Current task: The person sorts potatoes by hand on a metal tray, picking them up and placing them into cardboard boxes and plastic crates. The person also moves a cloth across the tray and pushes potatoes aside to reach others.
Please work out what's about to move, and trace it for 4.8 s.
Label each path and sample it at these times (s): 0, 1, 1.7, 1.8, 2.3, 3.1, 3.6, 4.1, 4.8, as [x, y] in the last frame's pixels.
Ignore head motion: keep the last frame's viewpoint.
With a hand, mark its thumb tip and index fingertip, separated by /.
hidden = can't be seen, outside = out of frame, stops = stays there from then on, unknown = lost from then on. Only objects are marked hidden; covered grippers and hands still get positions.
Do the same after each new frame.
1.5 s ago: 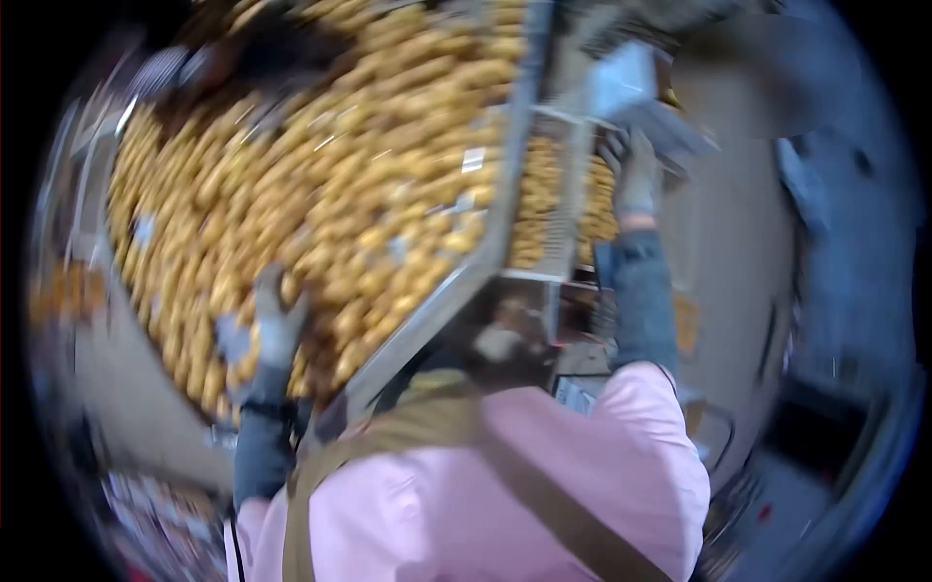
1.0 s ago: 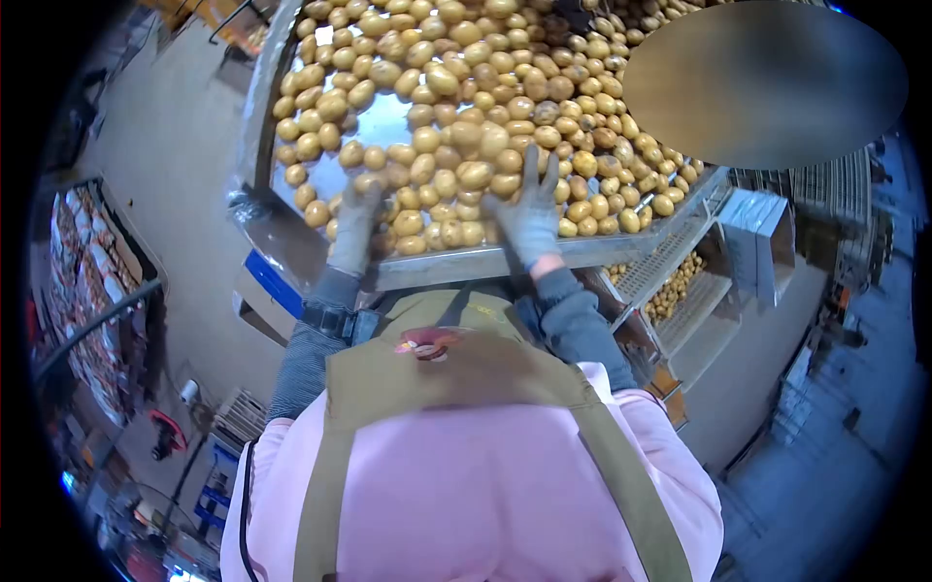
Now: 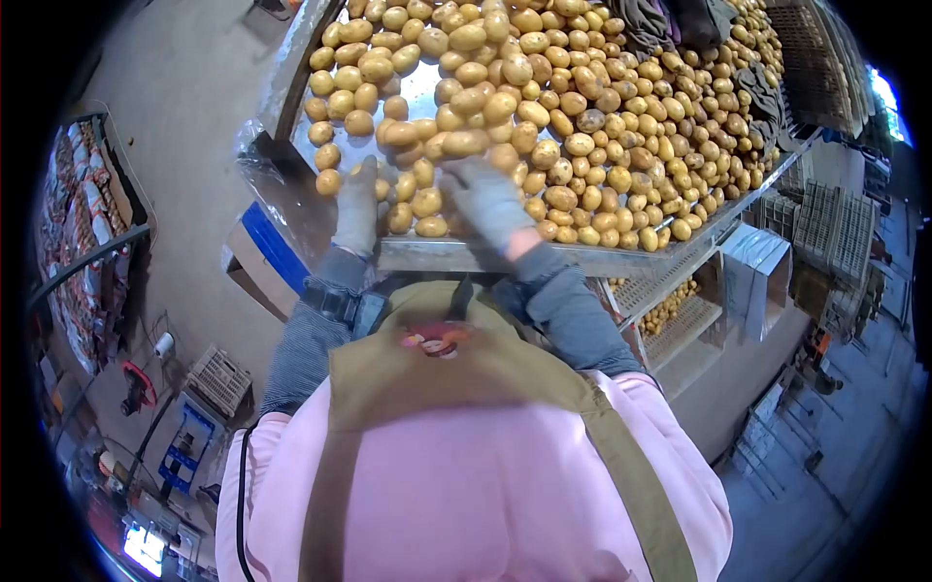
pair of yellow potatoes: hidden hidden hidden hidden hidden hidden hidden [524, 237] [582, 236]
left hand: [367, 163]/[383, 169] [298, 162]/[300, 155] [297, 165]/[333, 162] [289, 168]/[334, 157] [366, 166]/[360, 138] [364, 138]/[367, 133] [412, 46]/[410, 31] [500, 148]/[483, 130] [435, 210]/[440, 180]
right hand: [454, 177]/[450, 161] [338, 144]/[333, 112] [392, 144]/[390, 121] [386, 119]/[385, 101] [455, 225]/[458, 222] [509, 61]/[506, 23] [489, 171]/[473, 148] [537, 199]/[515, 183] [586, 227]/[575, 207]

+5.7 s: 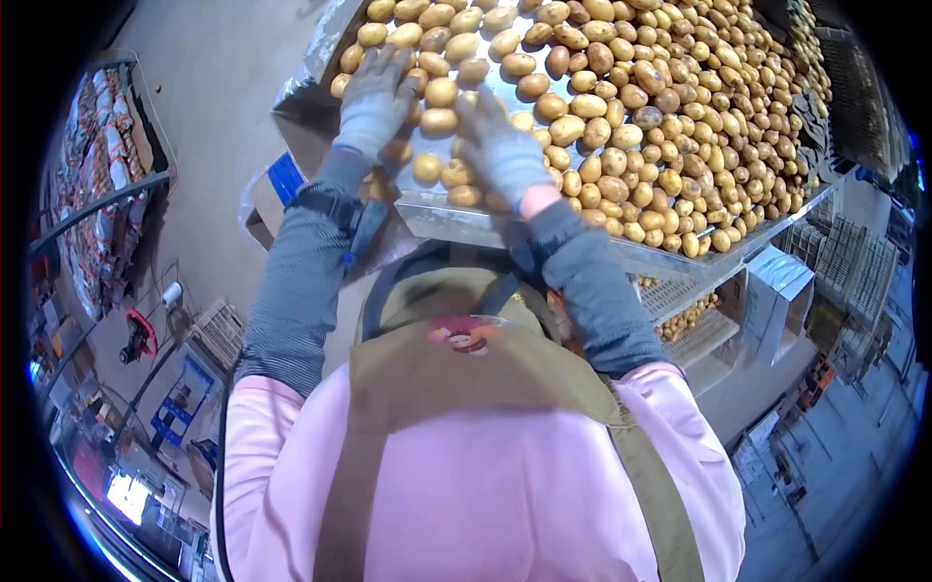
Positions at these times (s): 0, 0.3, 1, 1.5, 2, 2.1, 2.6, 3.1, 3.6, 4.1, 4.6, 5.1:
handful of small potatoes: hidden hidden hidden hidden hidden hidden hidden hidden [680, 129] [689, 163] [696, 170] [682, 253]
round yellow potato: hidden hidden hidden hidden hidden hidden hidden hidden hidden hidden [682, 95] [680, 163]
left hand: [413, 87]/[409, 56] [450, 126]/[456, 92] [477, 195]/[497, 166] [455, 165]/[465, 128] [604, 190]/[615, 180] [608, 195]/[614, 183] [629, 85]/[629, 73] [634, 72]/[628, 56] [646, 73]/[644, 58] [667, 63]/[674, 49] [691, 112]/[677, 87] [695, 132]/[692, 154]
right hand: [470, 145]/[472, 101] [606, 226]/[603, 208] [639, 210]/[679, 196] [523, 193]/[529, 163] [667, 176]/[674, 169] [653, 140]/[658, 129] [661, 120]/[666, 110] [650, 86]/[645, 75] [691, 133]/[690, 117] [715, 164]/[705, 134] [726, 171]/[705, 132] [706, 259]/[698, 238]

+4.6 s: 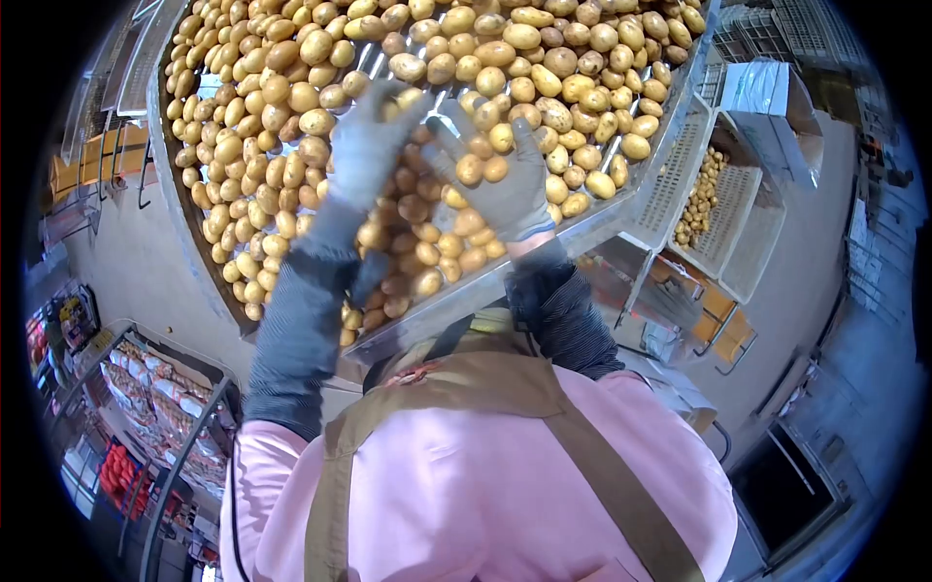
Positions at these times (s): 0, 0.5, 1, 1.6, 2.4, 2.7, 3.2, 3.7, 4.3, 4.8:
handful of small potatoes: [486, 159] [549, 248] [653, 298] hidden hidden hidden hidden hidden hidden hidden
round yellow potato: [409, 100] [425, 215] hidden hidden hidden hidden hidden hidden hidden hidden
handful of small potatoes: hidden hidden hidden hidden hidden [464, 219] [432, 190] [527, 256] [665, 295] hidden
pale oval potato: hidden hidden hidden hidden hidden hidden hidden hidden [547, 122] [726, 243]
left hand: [429, 107]/[403, 94] [389, 192]/[440, 177] [391, 261]/[389, 253] [366, 284]/[356, 268] [415, 190]/[414, 175] [438, 236]/[426, 206] [381, 120]/[359, 102] [521, 248]/[523, 202] [571, 146]/[555, 114] [593, 86]/[610, 75]
right hand: [518, 121]/[464, 104] [583, 230]/[555, 217] [667, 293]/[676, 287] [370, 236]/[360, 211] [462, 235]/[462, 210] [463, 250]/[468, 211] [439, 176]/[411, 156] [520, 256]/[512, 223] [691, 299]/[677, 291] [727, 242]/[724, 230]

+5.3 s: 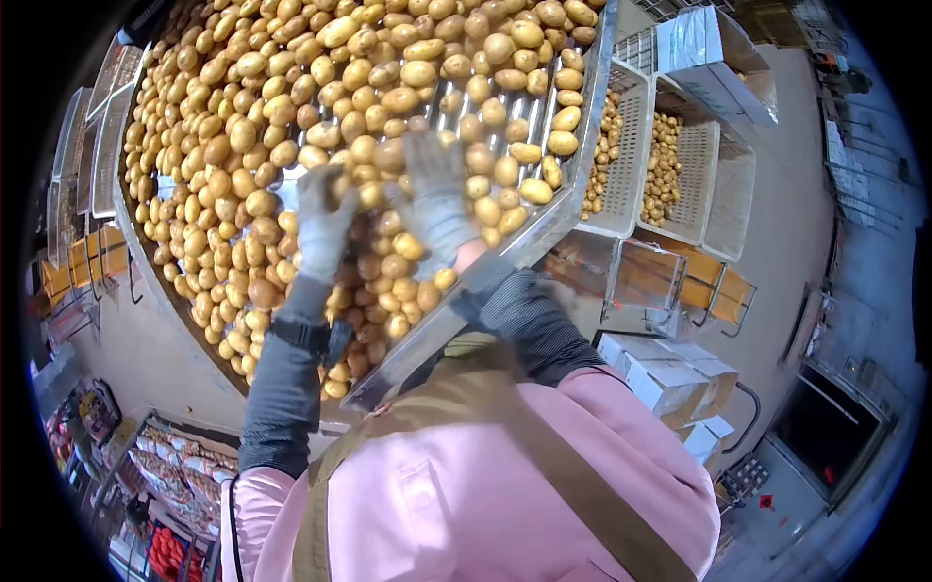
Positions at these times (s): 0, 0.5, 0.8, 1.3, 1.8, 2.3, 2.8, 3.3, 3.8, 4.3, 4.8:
handful of small tan potatoes: hidden hidden hidden hidden [402, 223] [641, 299] [593, 307] hidden hidden hidden hidden
handful of small potatoes: hidden hidden hidden hidden hidden hidden hidden hidden hidden [338, 183] [371, 268]
left hand: [356, 187]/[342, 166] [392, 260]/[398, 234] [424, 137]/[454, 109] [395, 145]/[399, 115] [350, 213]/[363, 180] [395, 322]/[404, 316] [389, 226]/[406, 168] [390, 174]/[388, 164] [392, 119]/[396, 98] [324, 158]/[349, 138] [371, 245]/[369, 231]
right hand: [389, 185]/[408, 133] [611, 258]/[607, 243] [651, 186]/[658, 173] [454, 80]/[441, 64] [396, 230]/[389, 205] [638, 290]/[634, 284] [590, 287]/[581, 281] [425, 126]/[421, 104] [441, 86]/[430, 66] [387, 103]/[391, 83] [378, 269]/[371, 236]

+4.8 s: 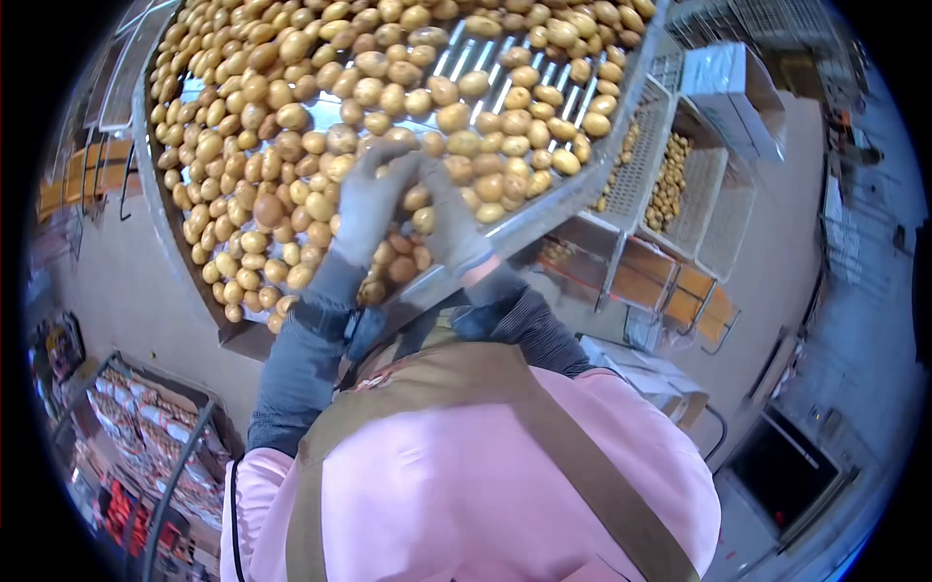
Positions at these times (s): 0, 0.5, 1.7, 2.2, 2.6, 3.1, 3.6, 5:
handful of small potatoes: [405, 189] [451, 272] hidden hidden hidden hidden hidden hidden
large brown potato: hidden [375, 152] [375, 152] [375, 152] [375, 152] [364, 171] [301, 314] [406, 210]
left hand: [413, 163]/[411, 153] [457, 241]/[452, 210] [448, 231]/[442, 202] [420, 185]/[408, 171] [426, 259]/[421, 227] [366, 173]/[363, 150] [278, 302]/[298, 292] [246, 161]/[241, 155]
right hand: [412, 191]/[411, 159] [436, 247]/[431, 217] [480, 226]/[480, 198] [671, 220]/[671, 212] [567, 273]/[562, 263] [477, 237]/[485, 198] [296, 225]/[271, 193] [403, 197]/[391, 201]

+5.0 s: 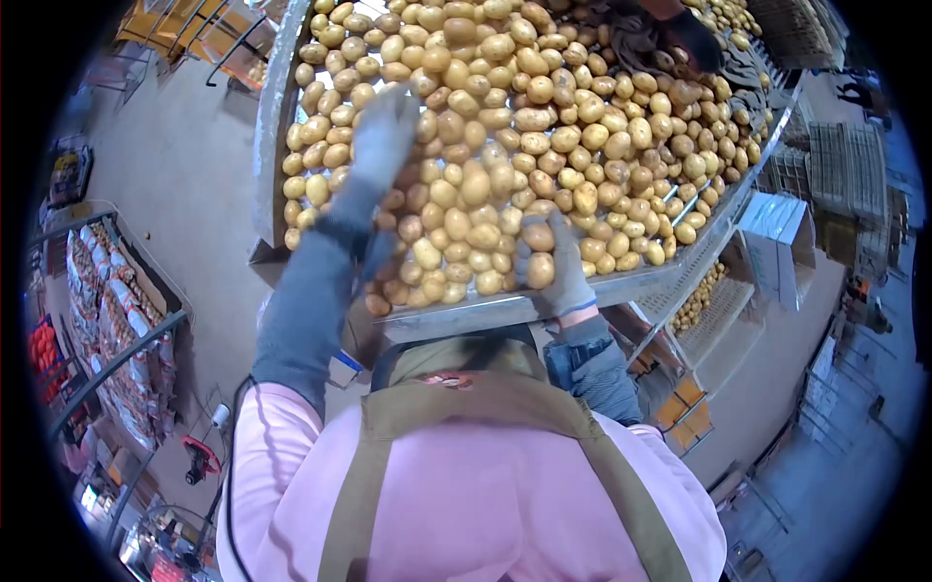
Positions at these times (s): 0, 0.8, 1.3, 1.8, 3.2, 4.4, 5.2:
large brown potato: [539, 236] [554, 270] hidden hidden hidden hidden hidden
large golden potato: [540, 271] [555, 304] [652, 310] [810, 295] hidden hidden hidden
round brown potato: hidden hidden [618, 236] [686, 107] hidden hidden hidden
left hand: [425, 107]/[414, 98] [538, 258]/[542, 216] [626, 209]/[633, 219] [685, 114]/[698, 83] [708, 200]/[710, 163] [734, 301]/[724, 290] [416, 302]/[426, 292]
right hand: [545, 224]/[527, 220] [595, 268]/[564, 245] [688, 285]/[669, 265] [806, 291]/[809, 287] [737, 149]/[746, 143] [724, 307]/[720, 293] [590, 259]/[606, 231]

